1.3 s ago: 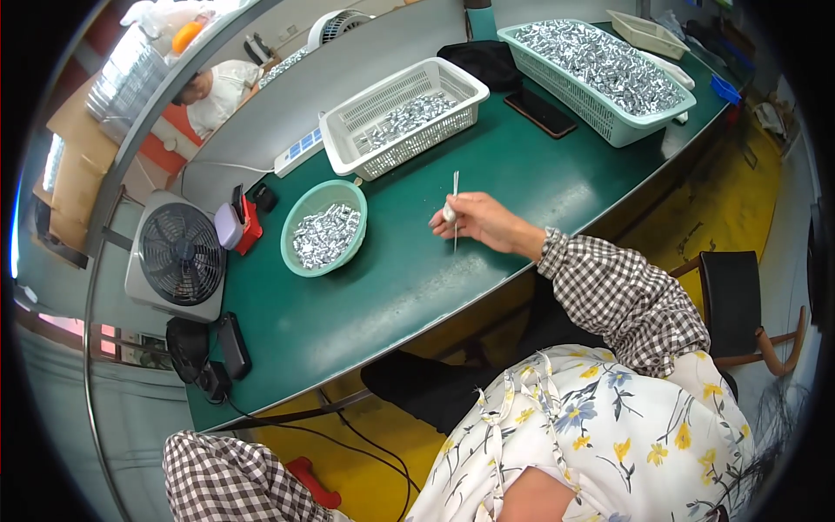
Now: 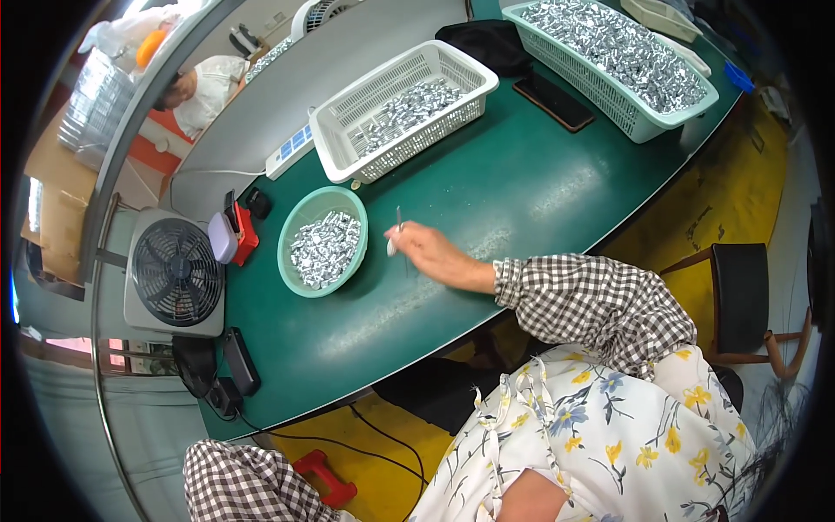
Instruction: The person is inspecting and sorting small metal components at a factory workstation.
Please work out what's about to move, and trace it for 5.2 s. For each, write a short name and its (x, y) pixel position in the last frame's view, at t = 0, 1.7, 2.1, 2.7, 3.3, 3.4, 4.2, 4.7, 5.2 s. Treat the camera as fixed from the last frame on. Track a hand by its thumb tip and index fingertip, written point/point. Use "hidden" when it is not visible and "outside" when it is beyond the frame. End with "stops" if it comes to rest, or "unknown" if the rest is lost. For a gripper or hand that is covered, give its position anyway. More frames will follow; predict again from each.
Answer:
thin metal needle file: (399, 224) (458, 176) (451, 178) hidden hidden hidden (397, 268) (450, 237) (507, 204)
right hand: (401, 230)/(400, 243) (448, 183)/(437, 204) (457, 206)/(448, 220) (449, 322)/(458, 309) (488, 50)/(489, 22) (486, 60)/(487, 28) (447, 88)/(452, 85) (492, 275)/(481, 276) (493, 232)/(490, 248)

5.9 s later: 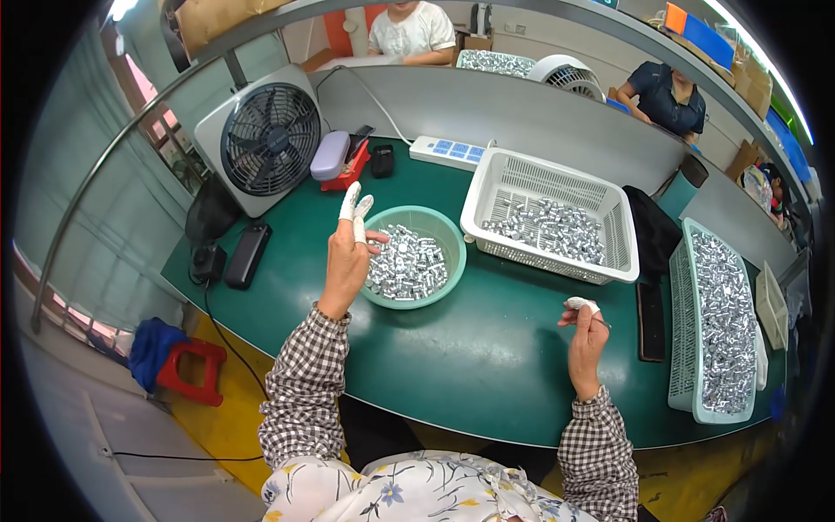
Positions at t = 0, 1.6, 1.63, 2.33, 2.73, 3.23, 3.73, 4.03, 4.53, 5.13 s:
thin metal needle file: (598, 317) (592, 292) (591, 292) (596, 298) (590, 302) hidden hidden hidden hidden hidden
left hand: (362, 219)/(359, 190) (460, 276)/(461, 261) (467, 288)/(469, 273) (439, 331)/(441, 319) (437, 308)/(438, 297) (473, 266)/(476, 259) (472, 279)/(476, 268) (468, 274)/(474, 265) (472, 267)/(474, 263) (481, 270)/(485, 268)
right hand: (585, 308)/(568, 306) (582, 288)/(570, 289) (579, 286)/(569, 287) (588, 292)/(577, 292) (581, 297)/(574, 296) (572, 296)/(567, 300) (567, 295)/(566, 296) (563, 294)/(564, 302) (559, 295)/(562, 308) (556, 295)/(558, 306)

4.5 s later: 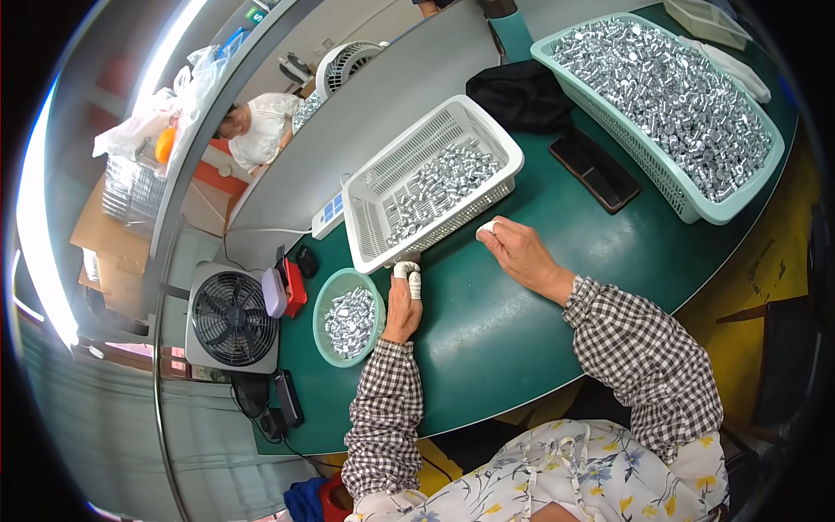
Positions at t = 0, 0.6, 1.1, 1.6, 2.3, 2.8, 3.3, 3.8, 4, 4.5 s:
thin metal needle file: hidden hidden hidden (474, 243) (447, 308) (427, 353) (435, 361) (428, 357) (419, 341) (391, 371)
black cloth: (521, 94) (521, 94) (521, 94) (521, 94) (521, 94) (520, 94) (532, 100) (484, 42) outside (518, 355)
left hand: (415, 275)/(416, 270) (414, 276)/(420, 268) (440, 261)/(442, 254) (417, 290)/(425, 277) (392, 318)/(411, 315) (403, 341)/(421, 343) (412, 349)/(429, 351) (394, 340)/(412, 345) (388, 328)/(408, 330) (364, 348)/(381, 355)
right hand: (481, 238)/(497, 242) (478, 240)/(493, 244) (479, 234)/(496, 239) (470, 261)/(487, 261) (473, 253)/(478, 234) (539, 124)/(525, 74) (533, 96)/(531, 81) (492, 11)/(491, 7) outside (538, 323)/(518, 305)

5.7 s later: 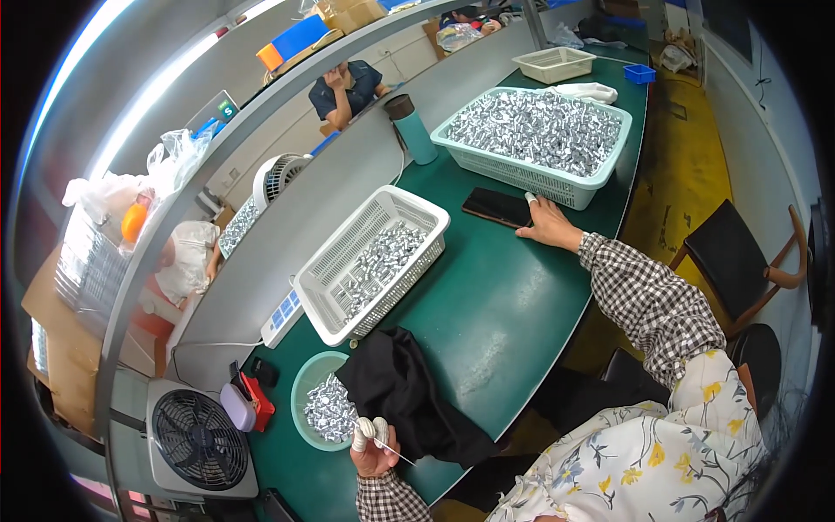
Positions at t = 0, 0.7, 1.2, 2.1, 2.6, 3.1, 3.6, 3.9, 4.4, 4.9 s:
thin metal needle file: (390, 450) (372, 445) (372, 440) (388, 441) (389, 441) (390, 440) (385, 435) (380, 433) (378, 435) (364, 442)
black cloth: (407, 395) (410, 400) (418, 392) (433, 354) (429, 355) (474, 325) (547, 280) (592, 252) (646, 289) (688, 240)
left hand: (351, 431)/(367, 438) (331, 429)/(348, 435) (327, 426)/(344, 428) (343, 425)/(362, 430) (350, 427)/(367, 431) (351, 425)/(368, 429) (347, 418)/(362, 423) (343, 417)/(355, 420) (342, 418)/(355, 423) (330, 422)/(343, 428)
right hand: (521, 235)/(530, 198) (408, 408)/(385, 370) (395, 397)/(375, 373) (392, 351)/(393, 330) (391, 362)/(386, 339) (442, 327)/(435, 305) (530, 281)/(528, 261) (582, 247)/(583, 233) (667, 249)/(666, 255) (702, 167)/(703, 179)

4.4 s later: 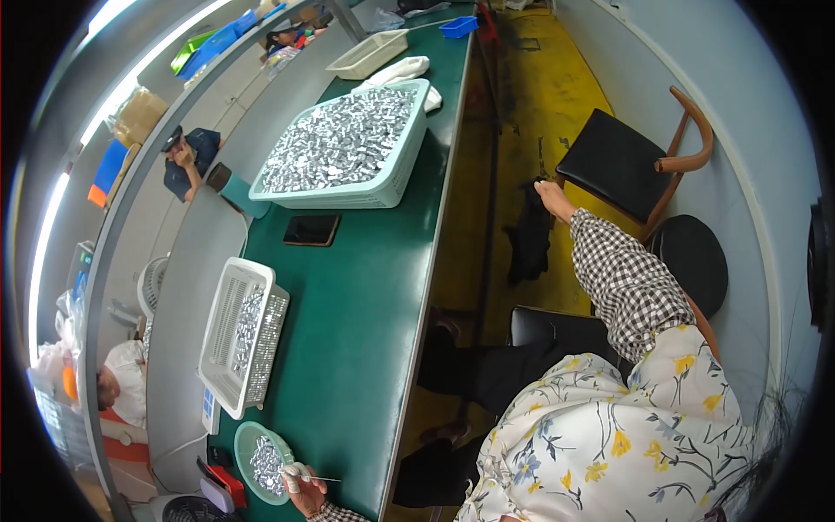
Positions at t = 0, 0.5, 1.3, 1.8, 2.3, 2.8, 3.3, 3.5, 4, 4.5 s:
thin metal needle file: (320, 479) (318, 488) (328, 486) (338, 485) (333, 479) (334, 481) (383, 495) (381, 486) (390, 478) (390, 472)
black cloth: (528, 235) (546, 173) (553, 251) (524, 264) (548, 261) (464, 153) (398, 219) (436, 262) (446, 277) (460, 286)
left hand: (283, 476)/(296, 477) (282, 482)/(295, 483) (291, 485)/(307, 485) (304, 485)/(318, 483) (294, 477)/(311, 476) (300, 480)/(313, 479) (344, 498)/(359, 495) (344, 489)/(359, 485) (353, 480)/(367, 477) (360, 475)/(374, 473)
right hand: (534, 188)/(536, 194) (533, 94)/(540, 105) (547, 195)/(556, 197) (538, 231)/(544, 222) (541, 220)/(554, 220) (414, 39)/(430, 58) outside/(247, 28) (337, 139)/(350, 154) (483, 256)/(439, 226) (495, 283)/(463, 280)

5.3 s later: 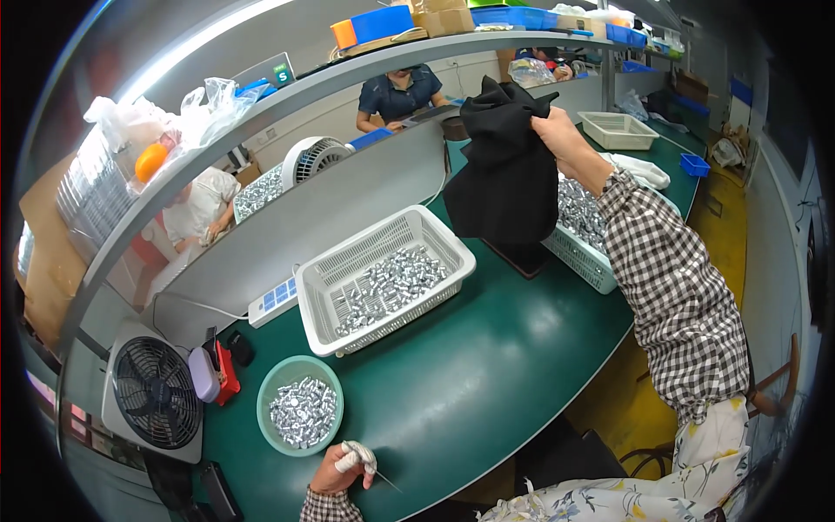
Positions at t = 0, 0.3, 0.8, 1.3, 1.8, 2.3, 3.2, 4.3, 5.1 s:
thin metal needle file: (380, 475) hidden hidden hidden hidden (442, 514) (470, 488) (346, 404) (427, 350)
black cloth: (504, 167) (510, 160) (538, 240) (545, 250) (544, 234) (535, 232) (498, 202) stops
left hand: (352, 455)/(366, 462) (414, 495)/(428, 498) (490, 510)/(500, 513) (492, 514)/(500, 519) (482, 514)/(491, 519) (409, 502)/(425, 505) (445, 481)/(460, 481) (335, 395)/(353, 402) (411, 352)/(426, 347)
right hand: (518, 120)/(511, 119) (530, 146)/(535, 144) (554, 250)/(563, 242) (546, 264)/(532, 234) (540, 234)/(542, 220) (562, 236)/(563, 230) (496, 296)/(496, 281) (350, 301)/(350, 285) (442, 369)/(450, 379)

